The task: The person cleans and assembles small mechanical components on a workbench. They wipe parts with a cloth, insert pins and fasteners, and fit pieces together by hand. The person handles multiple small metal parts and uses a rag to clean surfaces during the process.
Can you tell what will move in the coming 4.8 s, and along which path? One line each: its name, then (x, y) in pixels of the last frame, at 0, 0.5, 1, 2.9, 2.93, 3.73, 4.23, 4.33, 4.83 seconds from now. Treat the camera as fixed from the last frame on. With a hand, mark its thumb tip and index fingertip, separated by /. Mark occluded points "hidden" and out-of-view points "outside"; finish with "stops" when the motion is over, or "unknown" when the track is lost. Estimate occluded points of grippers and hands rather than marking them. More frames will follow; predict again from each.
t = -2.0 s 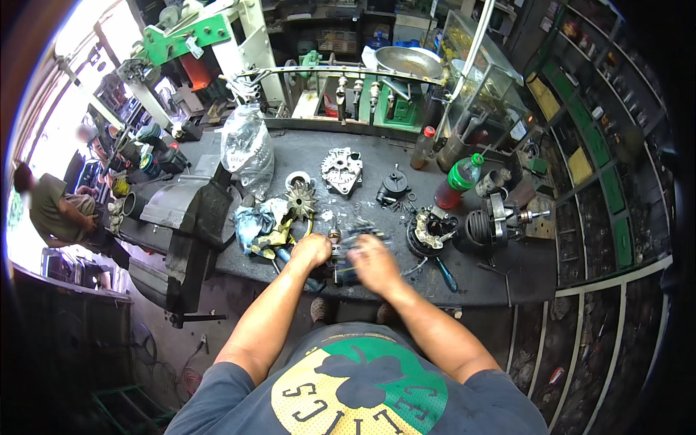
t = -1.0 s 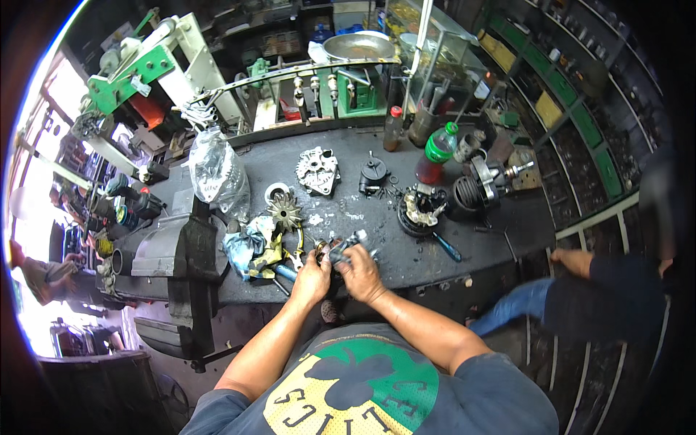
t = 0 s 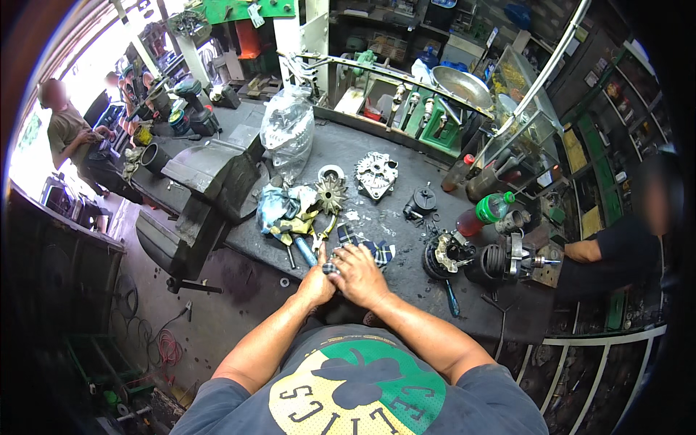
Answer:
dark plaid cloth with grey backing: (364, 249) (383, 261) (416, 260) (330, 275) (332, 270) (336, 255) (373, 209) (383, 220) (346, 249)
alternator rotor with metal end housing: (354, 260) (350, 263) (350, 263) (355, 264) (356, 264) (356, 262) (348, 261) (346, 261) (337, 260)
left hand: (334, 280)/(325, 243) (336, 293)/(323, 249) (319, 290)/(316, 252) (336, 241)/(332, 244) (334, 240)/(328, 242) (362, 238)/(350, 222) (373, 263)/(373, 216) (378, 281)/(378, 224) (328, 286)/(329, 237)
right hand: (331, 276)/(334, 258) (403, 257)/(406, 266) (439, 255)/(430, 252) (366, 269)/(368, 248) (367, 268)/(368, 247) (367, 266)/(369, 247) (367, 244)/(375, 223) (385, 228)/(381, 221) (344, 265)/(358, 245)

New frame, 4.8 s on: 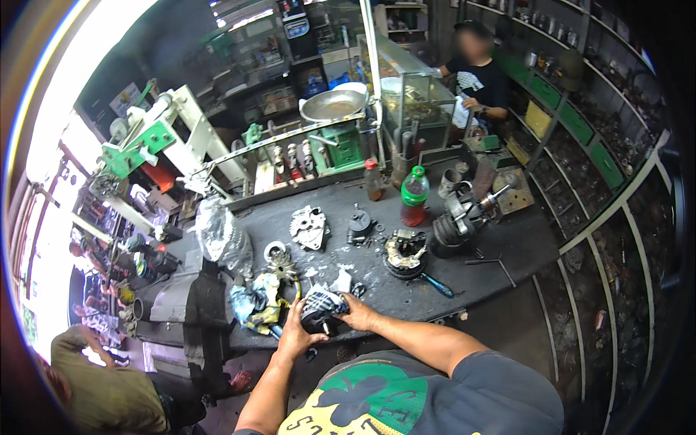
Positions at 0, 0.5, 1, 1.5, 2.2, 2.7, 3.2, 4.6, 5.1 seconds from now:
dark plaid cloth with grey backing: (324, 301) (346, 281) (356, 254) (334, 277) (343, 286) (365, 305) (341, 267) (347, 298) (338, 285)
alternator rotor with metal end housing: (320, 315) (326, 296) (326, 300) (333, 302) (333, 298) (334, 298) (342, 296) (327, 305) (330, 309)
left hand: (327, 339)/(303, 300) (335, 304)/(316, 286) (340, 305)/(307, 280) (348, 305)/(309, 284) (340, 293)/(308, 273) (346, 298)/(308, 279) (344, 311)/(313, 266) (334, 307)/(303, 293) (334, 305)/(299, 289)
right hand: (330, 315)/(333, 292) (333, 268)/(341, 259) (358, 255)/(350, 243) (354, 289)/(347, 281) (354, 311)/(349, 294) (375, 312)/(370, 297) (344, 271)/(347, 269) (351, 300)/(348, 281) (342, 283)/(345, 284)

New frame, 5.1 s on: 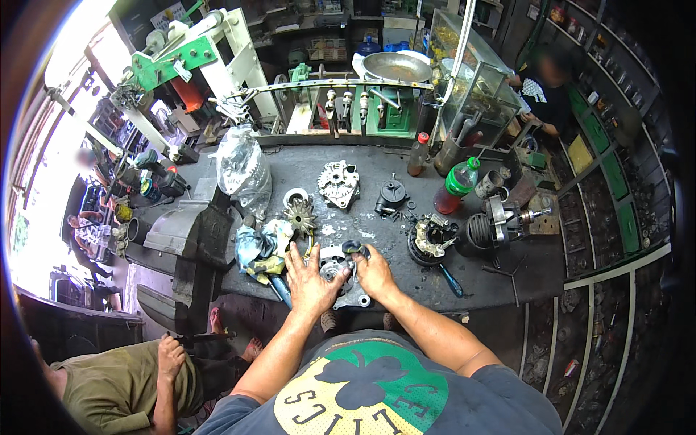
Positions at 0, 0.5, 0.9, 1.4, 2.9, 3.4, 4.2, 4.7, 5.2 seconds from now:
dark plaid cloth with grey backing: (353, 250) (352, 243) (360, 244) (358, 270) (389, 244) (356, 277) (346, 262) (371, 265) (356, 261)
alternator rotor with metal end housing: (340, 274) (346, 284) (340, 275) (312, 280) (351, 274) (349, 283) (337, 288) (345, 278) (345, 280)
left hand: (345, 271)/(313, 245) (350, 279)/(339, 249) (338, 265)/(325, 241) (293, 266)/(298, 257) (331, 257)/(334, 260) (330, 258)/(331, 259) (320, 260)/(324, 260) (325, 259)/(328, 261) (330, 259)/(334, 261)
right hand: (358, 250)/(360, 251) (349, 244)/(343, 252) (356, 251)/(347, 252) (369, 277)/(356, 262) (383, 264)/(387, 242) (371, 297)/(364, 279) (352, 281)/(350, 266) (356, 282)/(357, 262) (363, 264)/(359, 267)

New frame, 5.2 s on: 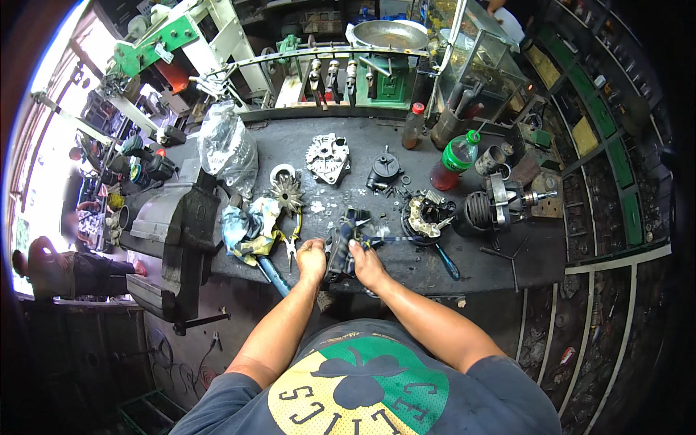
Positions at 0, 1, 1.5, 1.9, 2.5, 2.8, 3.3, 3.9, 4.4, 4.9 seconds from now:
dark plaid cloth with grey backing: (346, 241) (392, 260) (254, 221) (346, 256) (338, 262) (343, 242) (352, 261) (374, 260) (357, 238) (374, 263)
alternator rotor with metal end housing: (335, 261) (336, 257) (336, 257) (346, 271) (336, 276) (340, 281) (341, 263) (331, 260) (322, 253) (306, 236)
left hand: (319, 239)/(324, 241) (317, 237)/(305, 232) (237, 205)/(260, 199) (328, 254)/(323, 240) (313, 252)/(317, 236) (339, 232)/(347, 222) (331, 284)/(352, 227) (329, 272)/(331, 239) (329, 265)/(316, 235) (318, 217)/(305, 221)
right hand: (353, 244)/(349, 247) (400, 247)/(398, 236) (348, 265)/(338, 211) (360, 275)/(362, 237) (355, 276)/(358, 235) (347, 257)/(351, 218) (362, 275)/(361, 258) (378, 270)/(379, 255) (351, 216)/(360, 224) (377, 251)/(371, 250)

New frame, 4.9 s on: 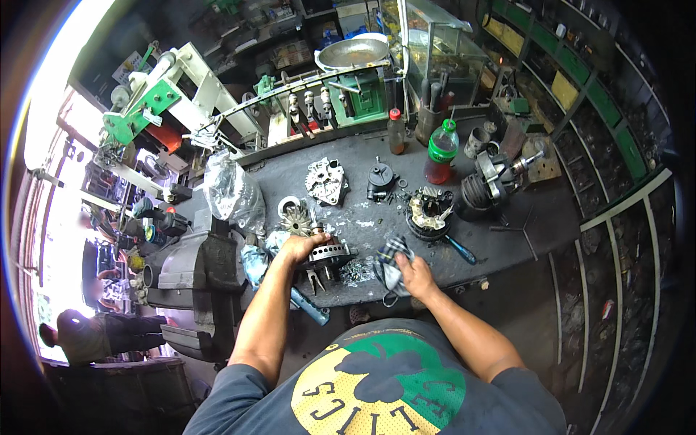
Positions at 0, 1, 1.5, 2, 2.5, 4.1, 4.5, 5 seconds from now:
dark plaid cloth with grey backing: (393, 268) (396, 266) (375, 273) (297, 291) (308, 317) (365, 242) (380, 254) (360, 236)
alternator stator with copper windings and rectifier: (428, 213) (428, 213) (428, 213) (437, 213) (445, 202) (386, 289) (389, 290) (383, 277)
left hand: (332, 237)/(321, 243) (327, 214)/(317, 229) (345, 258)/(357, 252) (277, 310)/(286, 282) (314, 311)/(327, 301) (353, 248)/(368, 238) (355, 258)/(357, 258) (345, 247)/(347, 246)
right hand: (392, 255)/(388, 256) (408, 273)/(412, 262) (405, 267)/(402, 242) (457, 229)/(444, 235) (470, 207)/(447, 197) (436, 241)/(398, 240) (429, 271)/(390, 246) (405, 240)/(396, 249)

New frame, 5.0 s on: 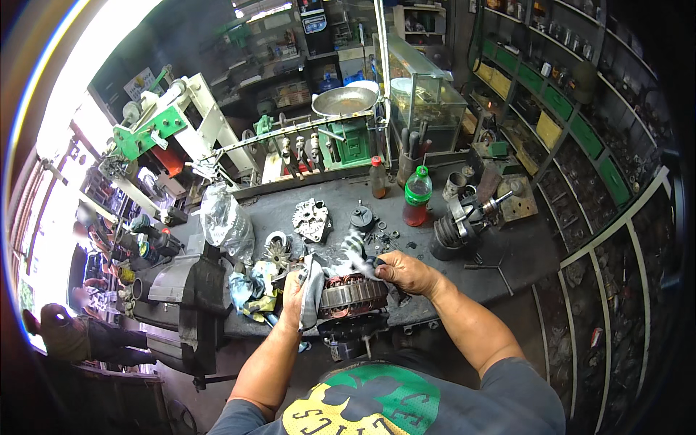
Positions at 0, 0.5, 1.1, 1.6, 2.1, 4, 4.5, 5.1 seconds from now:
dark plaid cloth with grey backing: (332, 270) (372, 254) (348, 274) (339, 246) (337, 272) (344, 277) (347, 285) (350, 252)
alternator stator with copper windings and rectifier: (351, 307) (337, 293) (362, 309) (350, 297) (354, 296) (314, 282) (314, 272) (326, 283)
left hand: (319, 279)/(321, 279) (292, 262)/(335, 250) (355, 282)/(355, 272) (310, 256)/(337, 250) (342, 262)/(342, 278) (353, 288)/(349, 264) (301, 272)/(311, 251) (344, 283)/(341, 264)
right hand: (369, 272)/(363, 282) (413, 235)/(373, 249) (362, 253)/(359, 261) (387, 270)/(360, 254) (360, 270)/(357, 276) (341, 282)/(337, 254) (346, 308)/(349, 272) (374, 245)/(348, 238)

